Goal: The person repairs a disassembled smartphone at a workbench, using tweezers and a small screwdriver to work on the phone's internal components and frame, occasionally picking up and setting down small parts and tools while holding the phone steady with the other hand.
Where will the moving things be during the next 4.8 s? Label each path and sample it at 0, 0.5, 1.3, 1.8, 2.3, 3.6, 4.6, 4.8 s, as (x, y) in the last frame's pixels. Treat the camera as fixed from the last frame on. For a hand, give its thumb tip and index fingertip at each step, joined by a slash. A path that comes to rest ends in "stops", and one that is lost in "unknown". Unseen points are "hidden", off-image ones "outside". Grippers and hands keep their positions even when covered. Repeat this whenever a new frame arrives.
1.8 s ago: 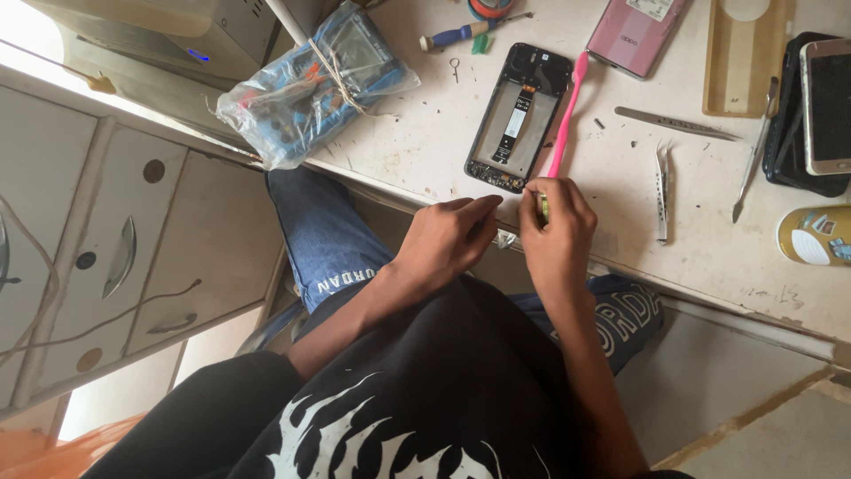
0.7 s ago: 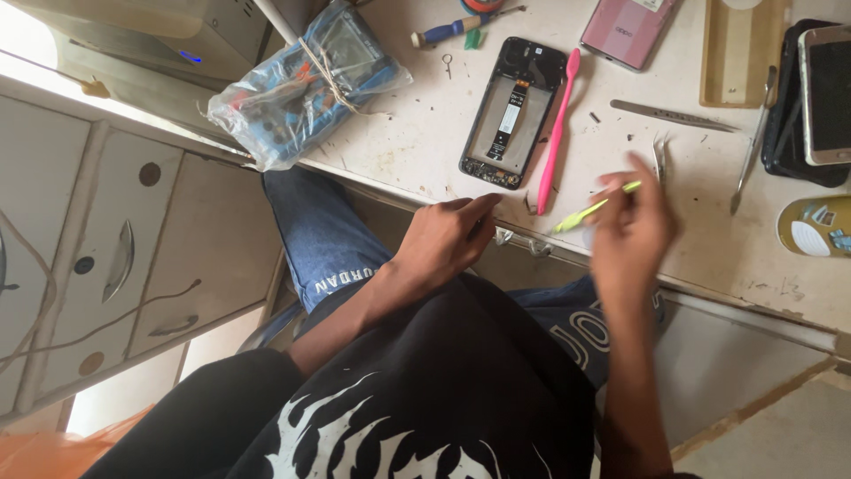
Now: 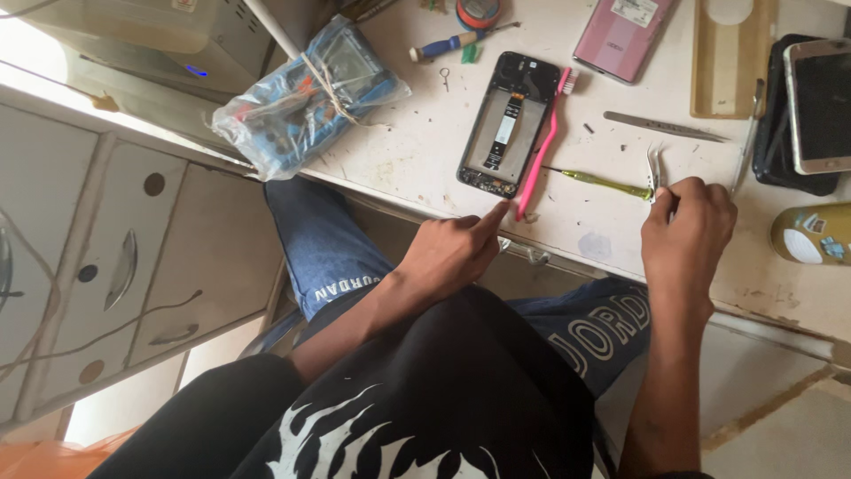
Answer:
curved-tip metal tweezers: (656, 186) (680, 168) (612, 224) (533, 210) (535, 203) (557, 182) (529, 193) (530, 187)
right hand: (659, 191)/(666, 205) (665, 169)/(672, 187) (608, 222)/(592, 208) (543, 207)/(536, 194) (540, 201)/(533, 194) (549, 180)/(541, 178) (532, 194)/(529, 188) (535, 187)/(529, 180)

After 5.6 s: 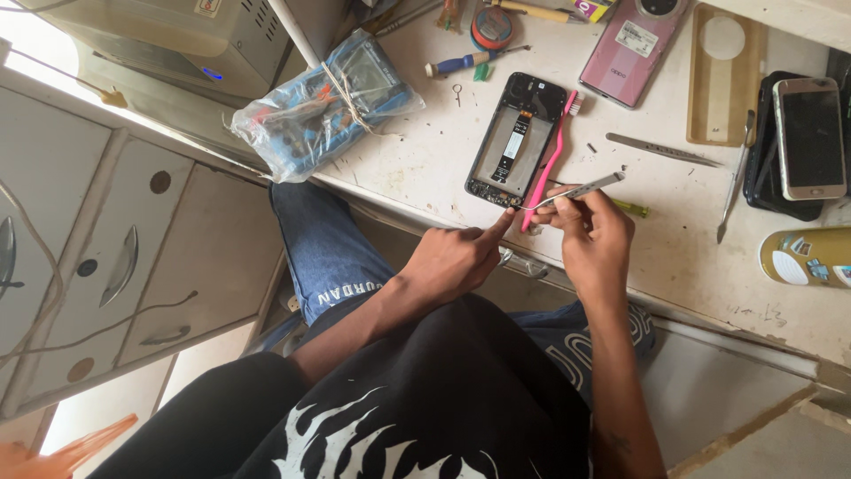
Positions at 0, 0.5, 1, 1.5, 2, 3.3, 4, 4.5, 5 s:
curved-tip metal tweezers: (576, 192) (559, 203) (566, 207) (557, 212) (566, 200) (558, 205) (537, 169) (526, 141) (523, 137)
left hand: (495, 254)/(509, 208) (489, 245)/(502, 198) (485, 239)/(496, 192) (473, 243)/(480, 198) (473, 241)/(481, 196) stops
right hand: (560, 195)/(552, 192) (549, 204)/(544, 198) (556, 206)/(554, 195) (542, 212)/(541, 207) (552, 205)/(546, 198) (544, 207)/(542, 195) (528, 169)/(525, 180) (511, 145)/(512, 162) (509, 141)/(510, 163)

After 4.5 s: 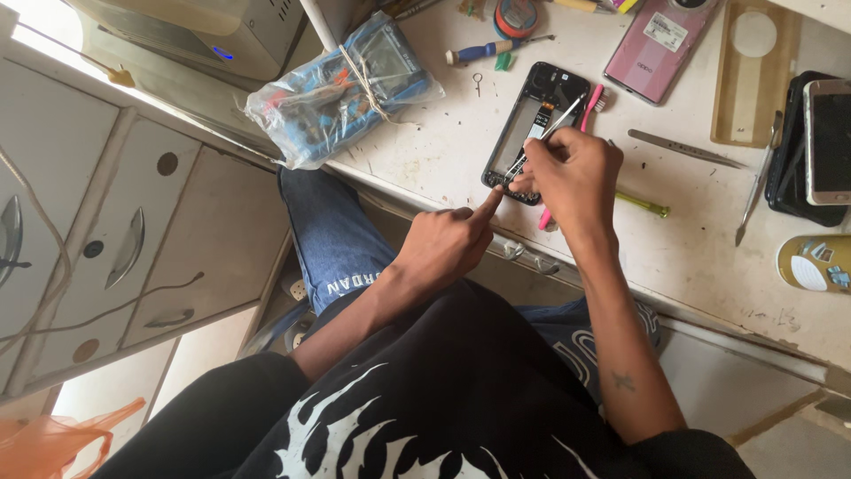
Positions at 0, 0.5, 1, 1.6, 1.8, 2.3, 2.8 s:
curved-tip metal tweezers: (545, 134) (541, 131) (574, 144) (607, 202) (602, 207) (588, 214) (582, 216)
left hand: (487, 228)/(497, 182) (485, 230)/(497, 184) (485, 230)/(499, 185) (492, 232)/(507, 181) (503, 231)/(519, 183) stops
right hand: (529, 139)/(529, 156) (527, 134)/(527, 157) (554, 146)/(550, 153) (590, 203)/(580, 201) (583, 207)/(574, 203) (571, 213)/(567, 202) (566, 214)/(566, 201)

